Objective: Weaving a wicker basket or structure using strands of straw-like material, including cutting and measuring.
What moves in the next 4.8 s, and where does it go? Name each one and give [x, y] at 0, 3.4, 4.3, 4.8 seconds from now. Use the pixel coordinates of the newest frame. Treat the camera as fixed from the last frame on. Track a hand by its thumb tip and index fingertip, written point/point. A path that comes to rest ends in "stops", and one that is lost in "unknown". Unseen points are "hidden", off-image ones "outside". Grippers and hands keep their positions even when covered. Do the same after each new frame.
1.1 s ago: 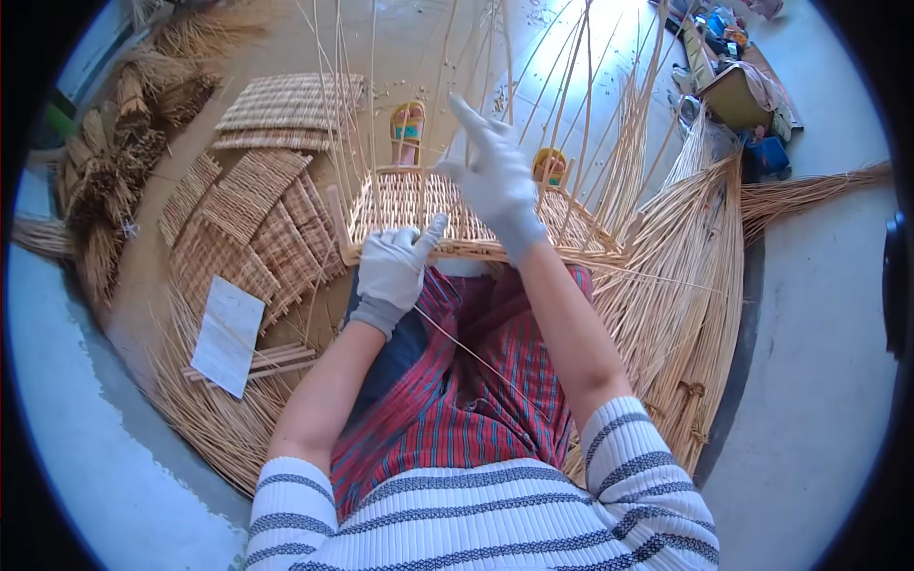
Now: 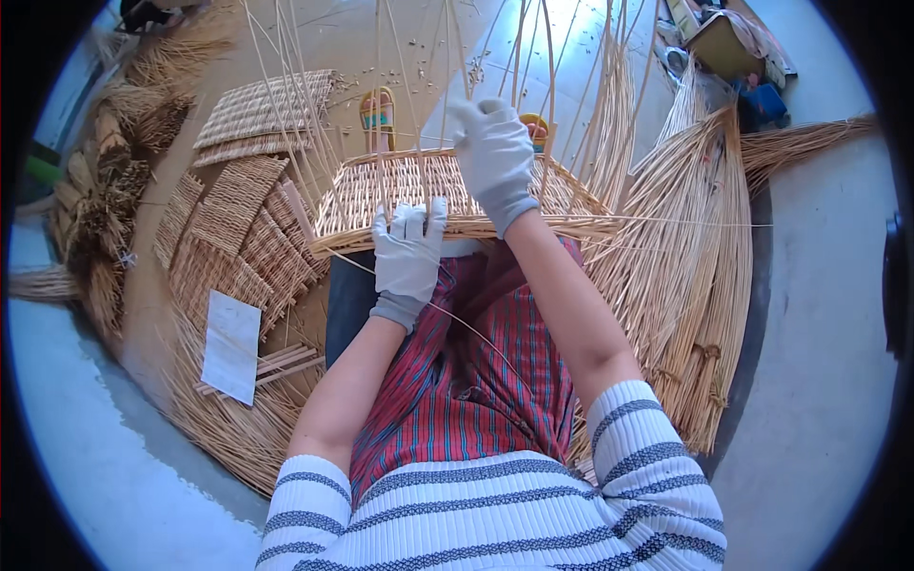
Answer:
red-handled pruning shears: hidden [578, 422] [567, 338] [616, 332]
right hand: [458, 132]/[457, 105] [581, 418]/[581, 413] [537, 371]/[583, 330] [605, 323]/[620, 304]

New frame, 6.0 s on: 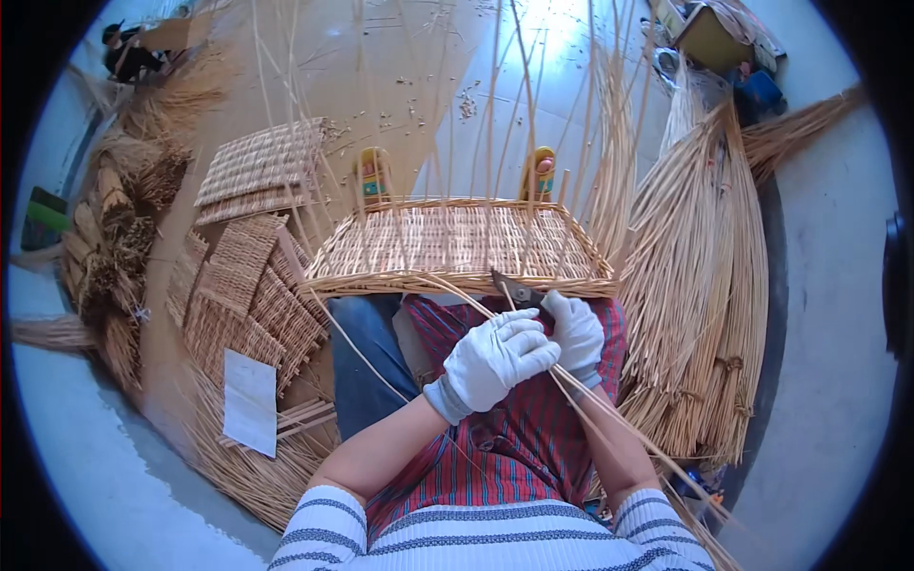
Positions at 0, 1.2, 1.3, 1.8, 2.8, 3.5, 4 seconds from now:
woven wicker basket with upright stakes: [460, 248] [460, 248] [460, 248] [460, 248] [441, 245] [443, 255] [443, 255]
red-handled pruning shears: [523, 293] [470, 310] [461, 309] [507, 291] [491, 254] [442, 286] [401, 295]
bunch of wicker offcuts: [564, 377] [524, 408] [521, 408] [504, 457] [459, 304] [426, 335] [384, 426]
left hand: [535, 366]/[553, 351] [518, 417]/[542, 394] [516, 421]/[542, 396] [526, 479]/[553, 465] [425, 293]/[428, 286] [399, 320]/[401, 311] [396, 402]/[393, 374]
right hand: [535, 324]/[550, 299] [486, 319]/[502, 295] [476, 317]/[494, 288] [518, 313]/[530, 268] [524, 230]/[504, 215] [466, 311]/[460, 270] [419, 327]/[413, 275]

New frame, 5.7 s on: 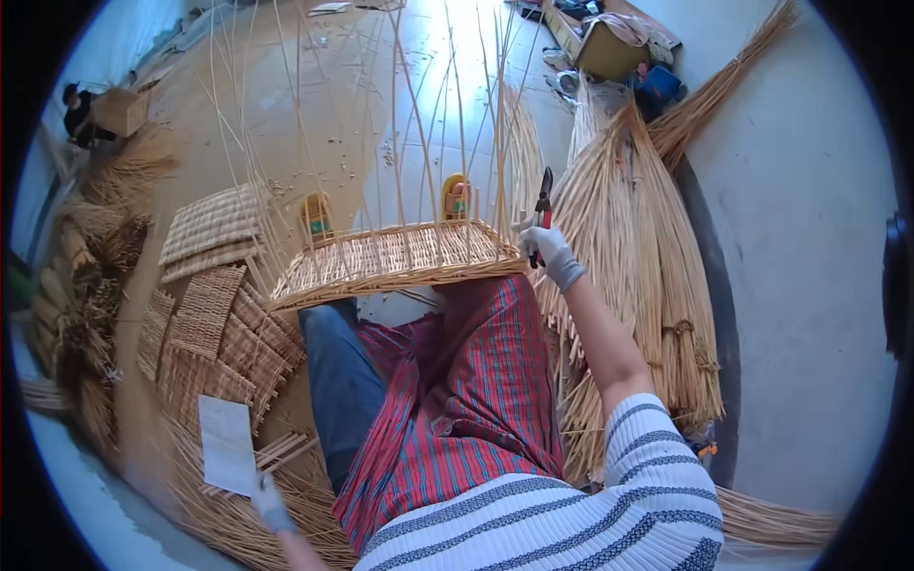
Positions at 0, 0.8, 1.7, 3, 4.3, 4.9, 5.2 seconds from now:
woven wicker basket with upright stakes: [400, 263] [395, 292] [387, 288] [372, 297] [380, 257] [364, 265] [364, 265]
red-handled pruning shears: [543, 214] [544, 292] [436, 348] [524, 369] [520, 300] [436, 291] [413, 286]
bunch of wicker offcuts: hidden hidden [446, 424] [467, 375] [448, 306] [430, 378] [429, 369]
left hand: [263, 484]/[256, 481] [338, 396]/[323, 364] [451, 431]/[471, 405] [486, 317]/[475, 273] [425, 300]/[439, 275] [419, 374]/[420, 366] [421, 364]/[421, 357]
right hand: [518, 232]/[518, 225] [514, 323]/[519, 304] [456, 360]/[449, 313] [504, 389]/[495, 384] [509, 322]/[506, 313] [449, 305]/[443, 257] [429, 297]/[421, 264]

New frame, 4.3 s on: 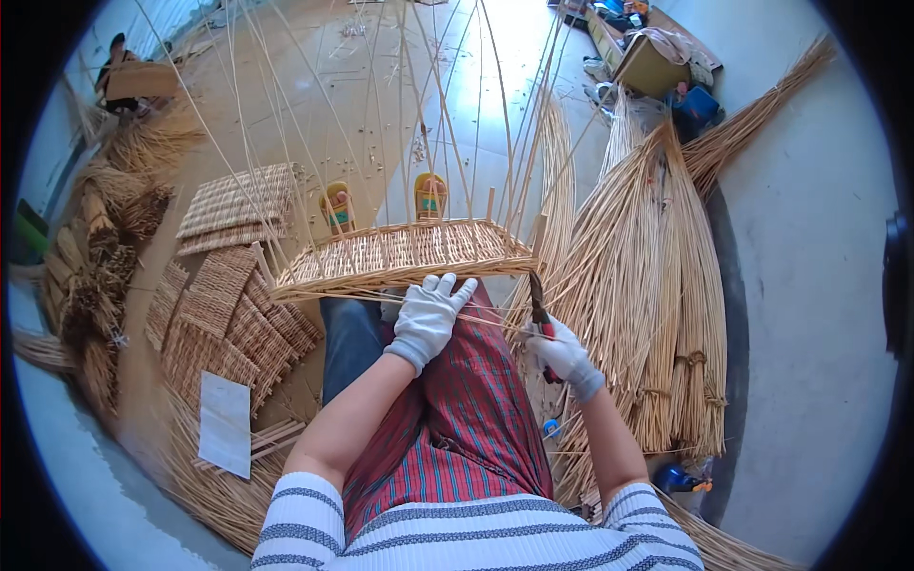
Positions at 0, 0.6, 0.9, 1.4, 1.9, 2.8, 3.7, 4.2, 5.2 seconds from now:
woven wicker basket with upright stakes: [407, 258] [390, 265] [390, 265] [390, 265] [390, 265] [401, 262] [388, 304] [392, 294] [416, 289]
red-handled pruning shears: [541, 321] [459, 300] [436, 292] [388, 301] [357, 319] [557, 241] [608, 329] [527, 324] [450, 366]
bunch of wicker offcuts: [468, 317] [438, 388] [438, 380] [416, 421] [392, 450] hidden hidden hidden hidden
bunch of wicker offcuts: hidden hidden hidden hidden hidden hidden [386, 470] [386, 470] [416, 497]
left hand: [446, 307]/[464, 284] [428, 382]/[431, 375] [432, 374]/[432, 367] [422, 417]/[431, 403] [416, 449]/[413, 442] [203, 478]/[204, 474] [434, 408]/[418, 380] [357, 393]/[337, 359] [472, 468]/[475, 453]
right hand: [527, 342]/[525, 332] [469, 317]/[470, 267] [451, 305]/[447, 271] [408, 314]/[397, 276] [362, 347]/[368, 300] [536, 245]/[542, 231] [566, 334]/[573, 295] [502, 343]/[512, 302] [457, 384]/[471, 353]

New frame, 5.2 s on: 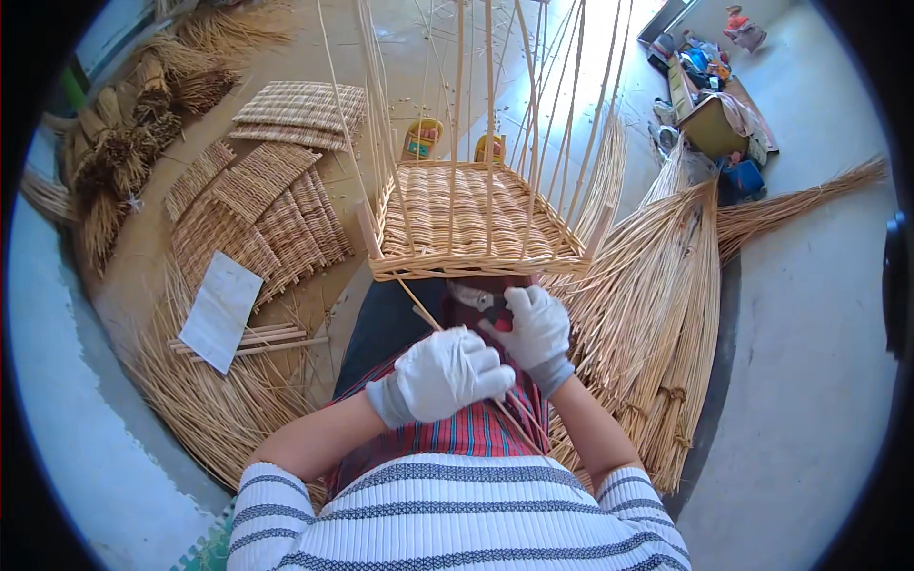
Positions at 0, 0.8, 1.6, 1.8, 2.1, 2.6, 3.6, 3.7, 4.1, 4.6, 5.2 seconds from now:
woven wicker basket with upright stakes: [471, 221] [471, 221] [471, 221] [471, 221] [471, 221] [462, 228] [463, 225] [471, 222] [447, 230] [456, 233] [424, 233]
red-handled pruning shears: [488, 304] [444, 303] [475, 334] [563, 323] hidden hidden hidden hidden hidden hidden [500, 406]
bunch of wicker offcuts: [478, 378] [456, 394] [447, 320] hidden hidden hidden hidden hidden hidden hidden hidden
left hand: [494, 395]/[503, 379] [485, 428]/[486, 410] [400, 345]/[393, 330] [189, 331]/[180, 319] [270, 309]/[259, 288] [577, 300]/[573, 274] [298, 230]/[302, 222] [308, 220]/[313, 213] [295, 219]/[301, 213] [422, 252]/[437, 226] [424, 268]/[439, 245]
right hand: [487, 324]/[512, 297] [441, 336]/[471, 287] [473, 350]/[487, 311] [537, 326]/[554, 314] [528, 362]/[538, 374] [513, 381]/[520, 382] [583, 291]/[594, 277] [580, 284]/[591, 276] [541, 279]/[559, 276] [539, 304]/[544, 293] [564, 299]/[570, 301]

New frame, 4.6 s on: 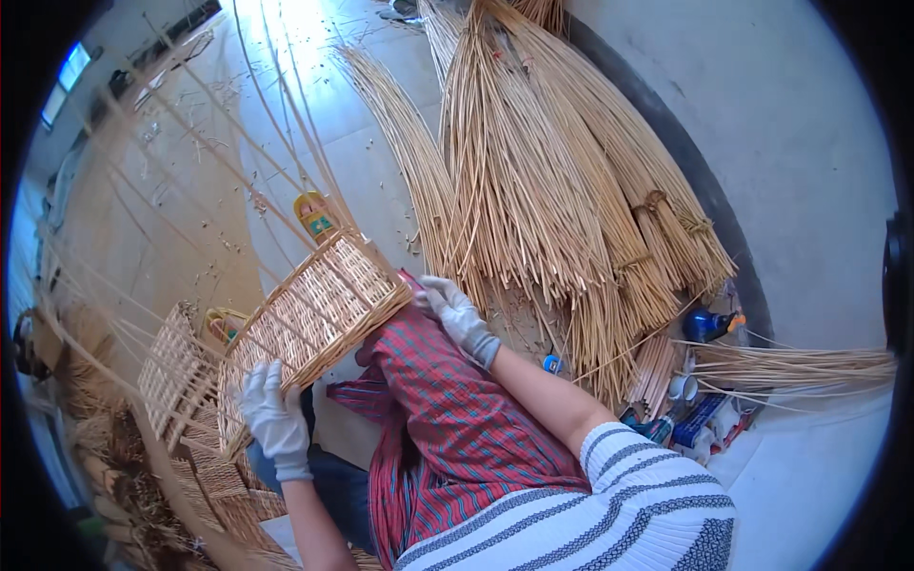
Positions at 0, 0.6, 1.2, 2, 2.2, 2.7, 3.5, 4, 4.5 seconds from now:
woven wicker basket with upright stakes: [311, 325] [292, 359] [308, 342] [313, 331] [315, 327] [318, 326] [320, 337] [326, 333] [329, 333]
slim bundle of loose wicker strands: [417, 164] [417, 164] [417, 164] [417, 164] [417, 164] [417, 164] [428, 174] [401, 184] [401, 184]
large fanned bundle of wicker strands: [507, 178] [507, 178] [507, 178] [511, 178] [509, 175] [513, 181] [514, 195] [509, 198] [509, 203]
left hand: [288, 390]/[271, 366] [306, 393]/[293, 369] [301, 400]/[290, 384] [293, 390]/[294, 368] [296, 381]/[294, 363] [298, 382]/[297, 361] [304, 389]/[295, 371] [308, 385]/[299, 370] [303, 377]/[297, 363]
right hand: [430, 296]/[427, 280] [470, 242]/[477, 236] [448, 269]/[461, 262] [553, 239]/[560, 216] [545, 239]/[558, 221] [532, 229]/[533, 222] [444, 246]/[469, 228] [452, 239]/[464, 220] [444, 235]/[477, 204]

